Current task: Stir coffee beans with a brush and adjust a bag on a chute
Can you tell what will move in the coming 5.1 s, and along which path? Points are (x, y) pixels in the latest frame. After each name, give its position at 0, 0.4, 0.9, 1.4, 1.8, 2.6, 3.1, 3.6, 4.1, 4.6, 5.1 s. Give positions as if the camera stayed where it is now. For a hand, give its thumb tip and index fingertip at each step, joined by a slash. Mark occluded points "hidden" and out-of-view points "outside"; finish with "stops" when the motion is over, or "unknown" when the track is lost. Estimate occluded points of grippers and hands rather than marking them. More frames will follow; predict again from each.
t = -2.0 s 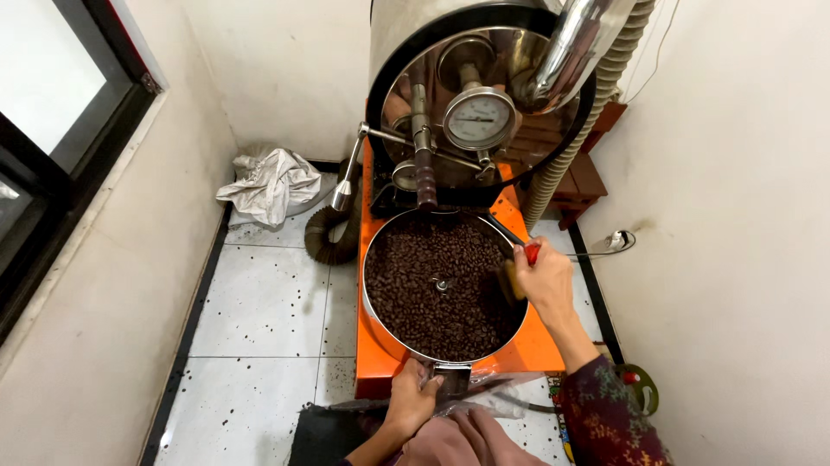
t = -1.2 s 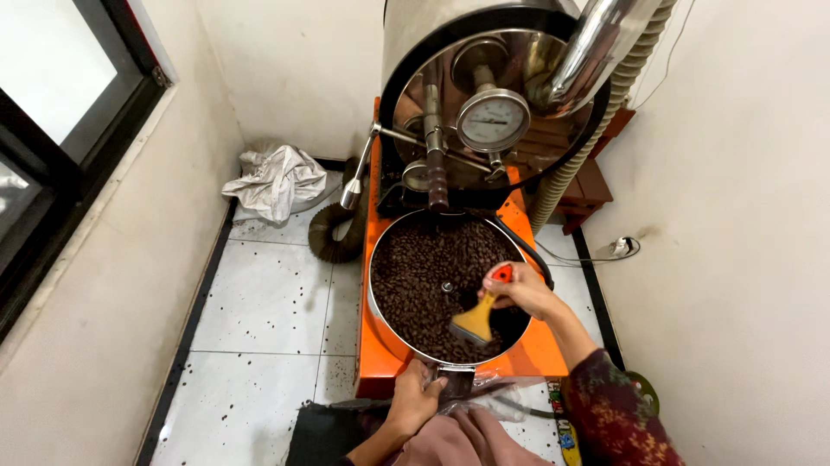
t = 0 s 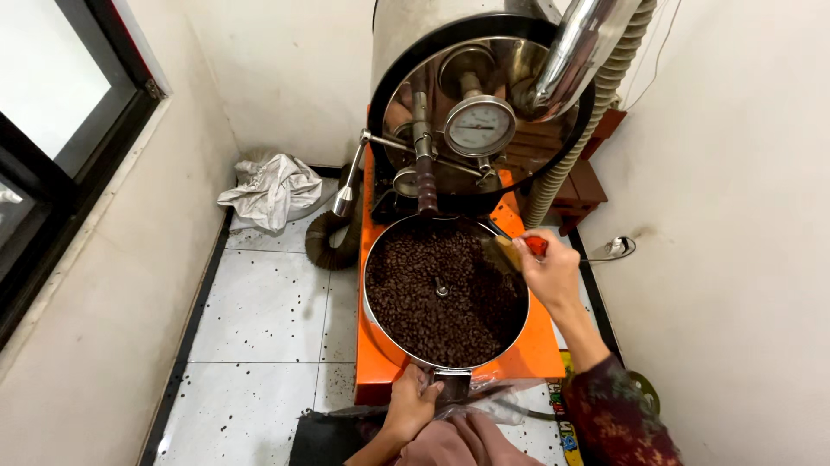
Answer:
yellow brush with red handle tip: (512, 251) (511, 281) (469, 304) (472, 315) (471, 322) (497, 248) (510, 282) (450, 303) (444, 309) (489, 276) (513, 273)
right hand: (512, 246)/(518, 242) (504, 257)/(511, 264) (471, 277)/(472, 278) (470, 285)/(472, 287) (466, 294)/(467, 294) (500, 244)/(505, 240) (508, 253)/(513, 262) (458, 276)/(460, 276) (450, 281)/(452, 282) (490, 258)/(494, 259) (509, 249)/(516, 255)

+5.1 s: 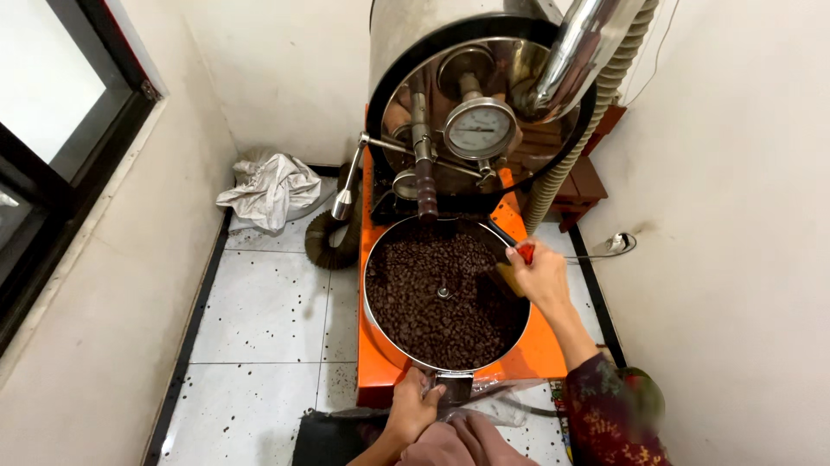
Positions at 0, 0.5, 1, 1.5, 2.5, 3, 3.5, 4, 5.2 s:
yellow brush with red handle tip: (512, 273) (460, 307) (458, 313) (468, 322) (540, 381) (527, 373) (525, 367) (529, 369) (533, 369)
left hand: (441, 387)/(424, 388) (440, 388)/(424, 389) (442, 388)/(425, 389) (441, 389)/(424, 390) (439, 388)/(423, 390) (437, 392)/(421, 395) (415, 397)/(418, 401) (416, 400)/(427, 392) (436, 378)/(420, 405)
right hand: (507, 249)/(515, 255) (460, 279)/(460, 279) (454, 287)/(456, 285) (468, 296)/(470, 295) (523, 375)/(528, 365) (502, 371)/(506, 381) (498, 365)/(507, 377) (506, 364)/(513, 378) (513, 368)/(512, 373)

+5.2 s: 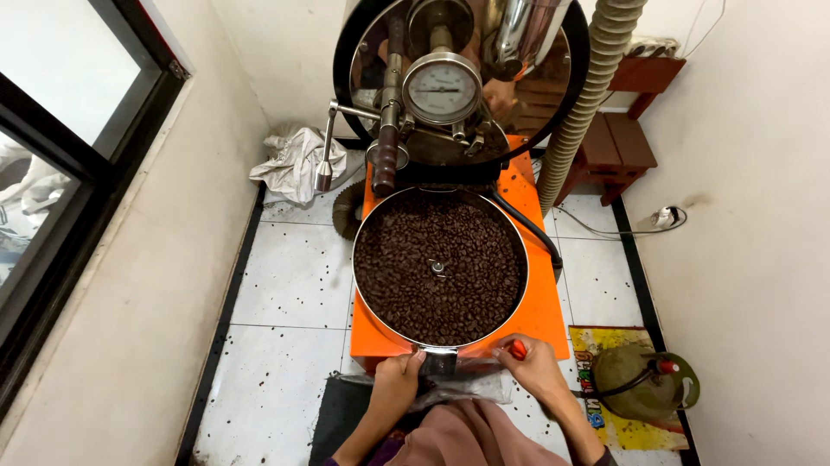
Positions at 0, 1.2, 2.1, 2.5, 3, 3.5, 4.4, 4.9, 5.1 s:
yellow brush with red handle tip: (517, 351) (437, 293) (448, 276) (512, 279) (427, 287) (429, 299) (496, 266) (468, 291) (425, 287)
right hand: (496, 348)/(495, 353) (461, 277)/(454, 279) (474, 265)/(466, 265) (509, 261)/(507, 265) (443, 257)/(440, 261) (440, 273)/(439, 278) (509, 255)/(501, 253) (461, 275)/(460, 278) (443, 259)/(441, 261)

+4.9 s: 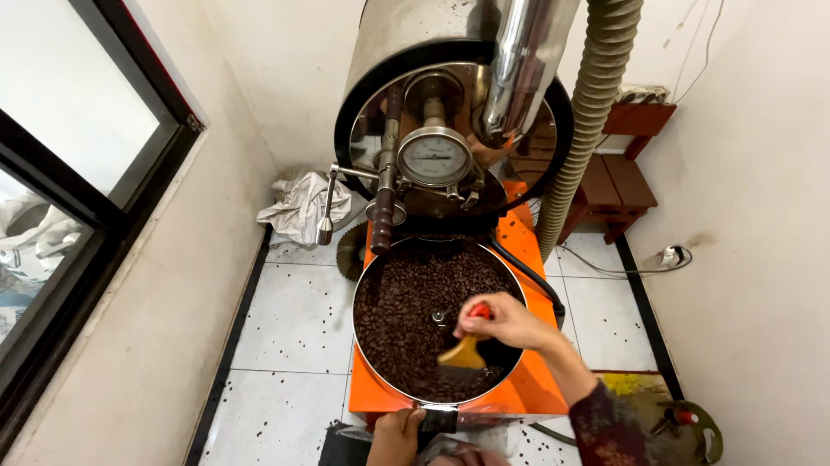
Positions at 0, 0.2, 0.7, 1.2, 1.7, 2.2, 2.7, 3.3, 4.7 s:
yellow brush with red handle tip: (467, 346) (424, 340) (429, 354) (449, 361) (496, 308) (448, 339) (446, 352) (456, 363) (485, 335)
right hand: (460, 329)/(458, 332) (441, 312)/(439, 314) (443, 326)/(441, 329) (461, 329)/(459, 334) (484, 306)/(489, 304) (445, 311)/(445, 315) (446, 323)/(445, 328) (461, 334)/(460, 338) (468, 313)/(469, 320)

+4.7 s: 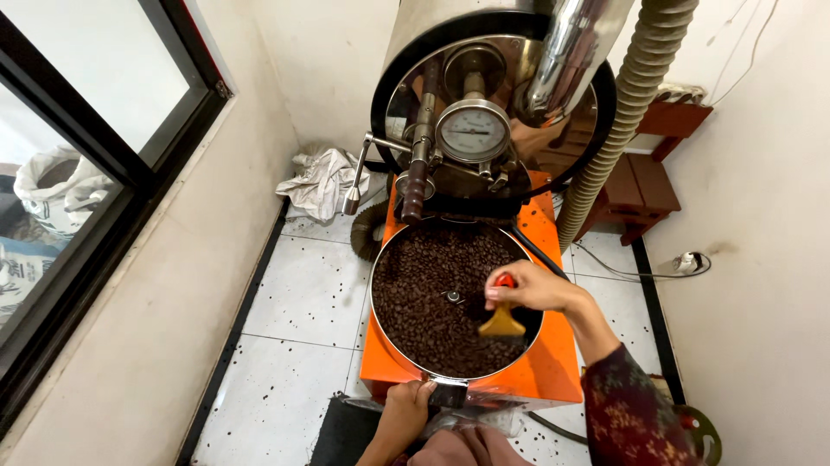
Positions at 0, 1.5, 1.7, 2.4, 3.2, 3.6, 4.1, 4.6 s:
yellow brush with red handle tip: (502, 315) (433, 293) (428, 321) (430, 332) (432, 328) (434, 324) (456, 324) (509, 274)
roasted coffee beans: (449, 299) (451, 312) (454, 283) (455, 284) (455, 282) (453, 279) (450, 292) (451, 299)
right hand: (487, 292)/(487, 299) (458, 275)/(452, 279) (432, 291)/(432, 300) (427, 305)/(428, 309) (444, 302)/(443, 305) (441, 303)/(440, 305) (466, 299)/(466, 301) (500, 271)/(504, 274)

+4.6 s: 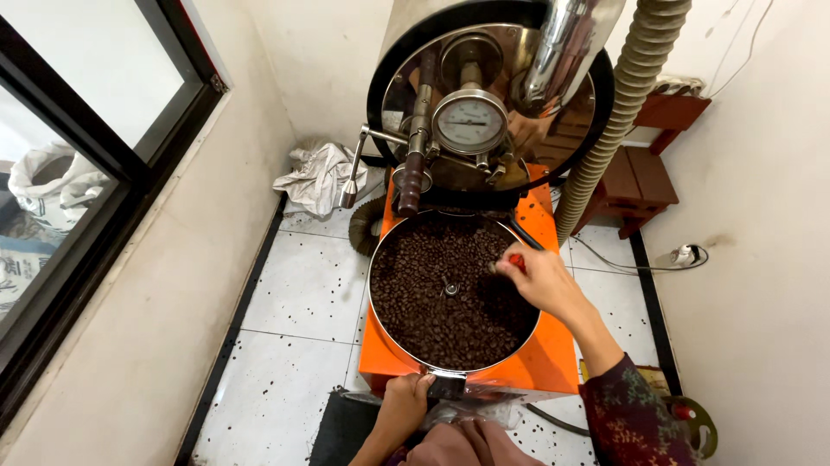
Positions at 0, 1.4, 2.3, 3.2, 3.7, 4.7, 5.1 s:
yellow brush with red handle tip: (507, 267) (463, 324) (509, 256) (470, 317) (464, 325) (506, 252) (522, 279)
right hand: (498, 263)/(502, 266) (452, 297)/(455, 302) (504, 252)/(507, 250) (478, 277)/(478, 282) (467, 287)/(467, 294) (510, 247)/(506, 246) (516, 243)/(517, 259)

